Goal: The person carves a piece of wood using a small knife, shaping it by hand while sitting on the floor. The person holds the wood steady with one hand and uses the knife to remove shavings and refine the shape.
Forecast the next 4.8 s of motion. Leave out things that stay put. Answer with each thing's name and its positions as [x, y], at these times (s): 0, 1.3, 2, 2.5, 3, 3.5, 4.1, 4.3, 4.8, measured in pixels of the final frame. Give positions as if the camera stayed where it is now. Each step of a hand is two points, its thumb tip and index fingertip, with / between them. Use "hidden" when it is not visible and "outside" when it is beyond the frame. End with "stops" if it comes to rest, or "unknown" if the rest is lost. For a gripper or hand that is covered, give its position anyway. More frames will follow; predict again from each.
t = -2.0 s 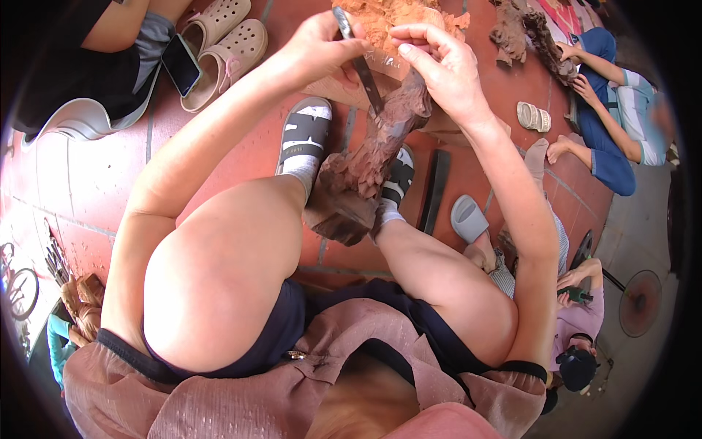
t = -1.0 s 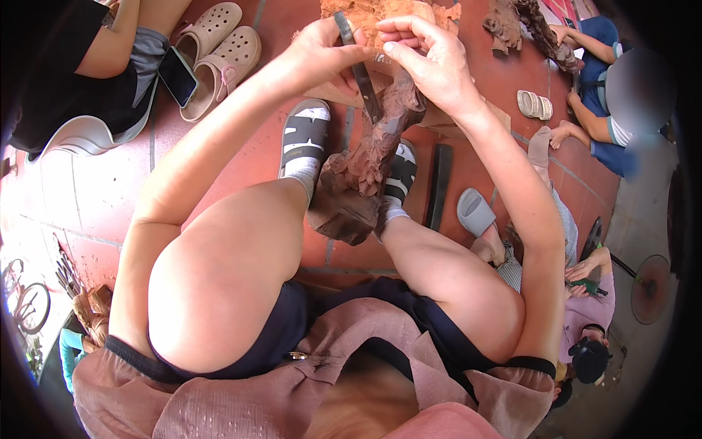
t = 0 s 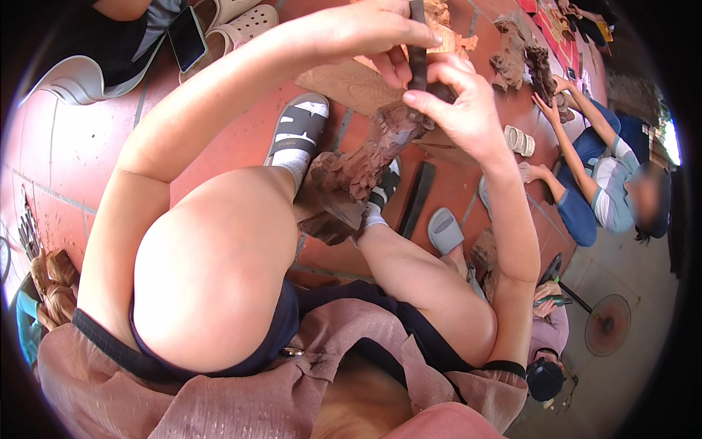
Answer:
flat metal carving knife: [418, 53] [389, 52] [394, 58] [395, 57] [409, 65] [431, 42] [418, 63] [419, 57] [410, 61]
left hand: [437, 45]/[429, 56] [393, 33]/[398, 53] [398, 30]/[403, 49] [407, 30]/[406, 48] [428, 46]/[419, 63] [440, 23]/[430, 26] [426, 62]/[430, 51] [425, 59]/[428, 46] [417, 57]/[419, 44]
right hand: [412, 95]/[422, 80] [396, 86]/[405, 65] [397, 92]/[407, 76] [397, 84]/[409, 68] [406, 94]/[417, 81] [425, 60]/[438, 55] [416, 90]/[423, 75] stops

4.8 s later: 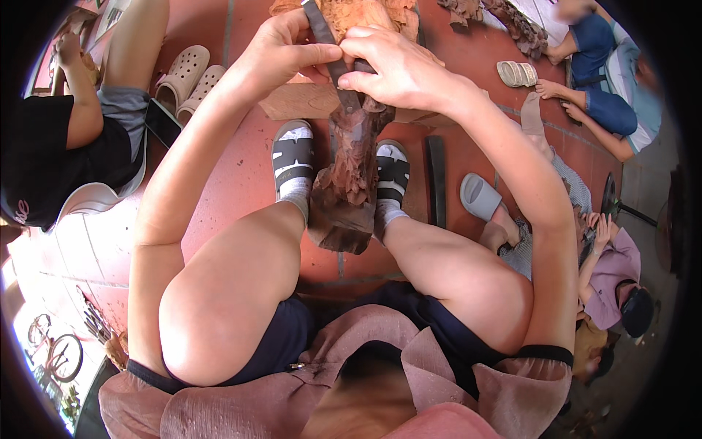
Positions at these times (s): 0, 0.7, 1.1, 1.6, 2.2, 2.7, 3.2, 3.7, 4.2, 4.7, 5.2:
flat metal carving knife: [332, 57] [333, 43] [424, 40] [474, 107] [421, 122] [426, 115] [418, 112] [416, 118] [415, 127] [411, 119] [421, 148]
left hand: [335, 50]/[334, 36] [341, 43]/[338, 28] outside [360, 111]/[371, 43] [350, 161]/[326, 100] [348, 162]/[329, 101] [344, 161]/[321, 101] stops
right hand: [346, 79]/[348, 61] [345, 76]/[351, 59] [440, 40]/[460, 37] [449, 95]/[451, 94] [403, 110]/[397, 109] [402, 105]/[395, 104] [408, 100]/[390, 90] [402, 102]/[388, 96] [398, 114]/[387, 107] [392, 107]/[383, 100] [390, 146]/[398, 123]

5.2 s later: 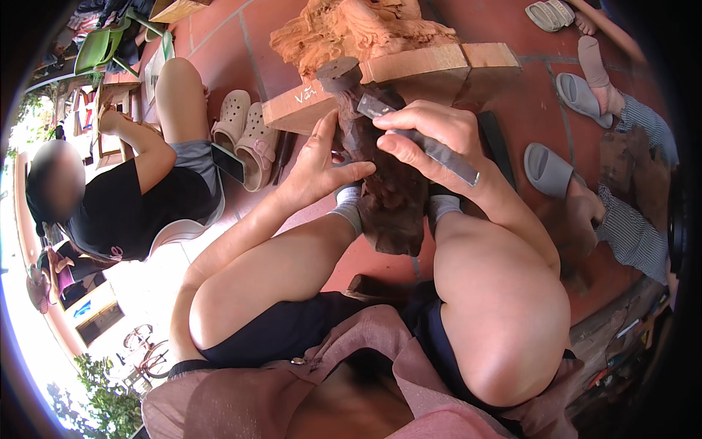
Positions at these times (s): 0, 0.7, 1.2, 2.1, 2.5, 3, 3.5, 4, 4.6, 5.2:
flat metal carving knife: [418, 139] [393, 144] [394, 145] [422, 110] [423, 108] [427, 98] [433, 98] [441, 99] [420, 109] [453, 109]
right hand: [381, 149]/[382, 122] [379, 125]/[360, 104] [374, 124]/[355, 104] [404, 115]/[414, 108] [405, 112]/[416, 106] [416, 103]/[422, 99] [409, 106]/[420, 100] [414, 106]/[425, 102] [394, 115]/[408, 114] [425, 111]/[438, 111]

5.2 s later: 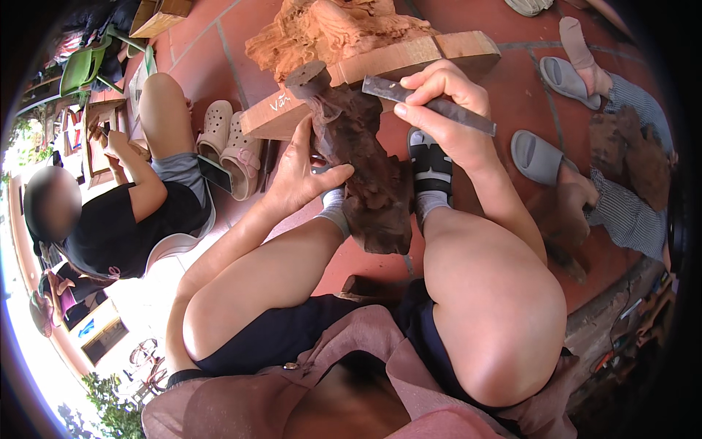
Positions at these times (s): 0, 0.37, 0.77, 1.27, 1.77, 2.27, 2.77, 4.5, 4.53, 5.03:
flat metal carving knife: [429, 104] [406, 117] [418, 106] [409, 95] [400, 80] [419, 80] [392, 152] [401, 80] stops
left hand: [351, 171]/[319, 118] [351, 171]/[319, 117] [350, 171]/[319, 117] [349, 170]/[318, 115] [347, 170]/[314, 112] [330, 170]/[314, 128] [355, 205]/[354, 203] [348, 177]/[352, 177] [348, 178]/[353, 177] [338, 167]/[326, 187]
right hand: [400, 109]/[413, 108] [383, 119]/[393, 118] [393, 112]/[401, 109] [389, 107]/[389, 101] [380, 88]/[374, 83] [393, 92]/[389, 83] [372, 174]/[370, 160] [360, 93]/[361, 102] stops

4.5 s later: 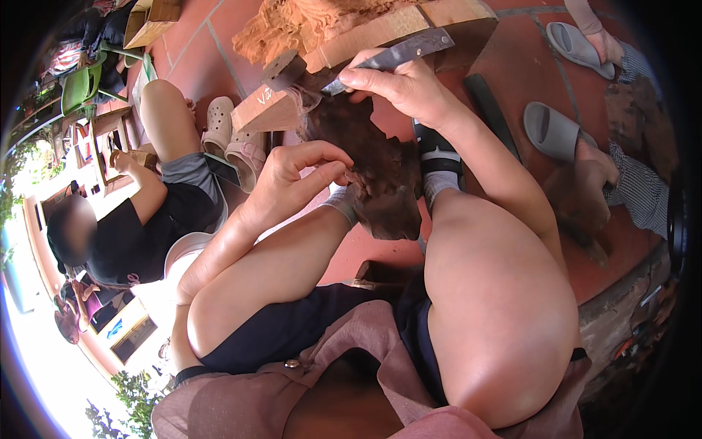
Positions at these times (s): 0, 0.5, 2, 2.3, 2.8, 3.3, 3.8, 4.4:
flat metal carving knife: [387, 58] [387, 56] [390, 62] [404, 34] [370, 30] [305, 26] [279, 39] [276, 42]
left hand: [342, 168]/[348, 166] [331, 157]/[324, 177] [332, 153]/[323, 173] [332, 151]/[324, 174] [335, 152]/[325, 170] [275, 95]/[278, 108] [273, 44]/[283, 11] [273, 52]/[281, 16]
right hand: [344, 77]/[348, 87] [345, 79]/[345, 83] [352, 83]/[346, 85] [356, 55]/[345, 56] [327, 70]/[334, 77] [303, 73]/[310, 64] [307, 83]/[301, 61] [299, 89]/[296, 58]

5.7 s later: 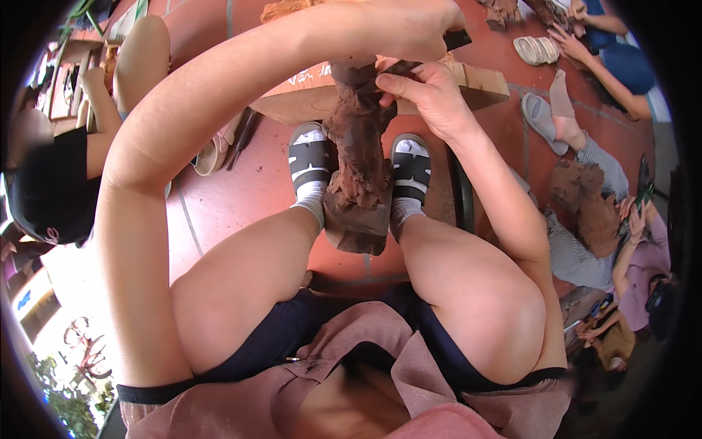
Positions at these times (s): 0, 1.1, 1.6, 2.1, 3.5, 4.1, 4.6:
flat metal carving knife: [422, 57] [394, 51] [394, 53] [390, 54] [427, 74] [433, 78] [435, 97]
left hand: [436, 47]/[445, 38] [408, 34]/[421, 28] [410, 35]/[424, 29] [413, 32]/[433, 23] [476, 64]/[439, 47] [489, 93]/[462, 60] [470, 97]/[464, 75]
right hand: [382, 83]/[377, 76] [365, 80]/[364, 77] [368, 82]/[366, 78] [363, 82]/[361, 72] [381, 93]/[378, 92] [385, 92]/[385, 87] [389, 108]/[387, 95]

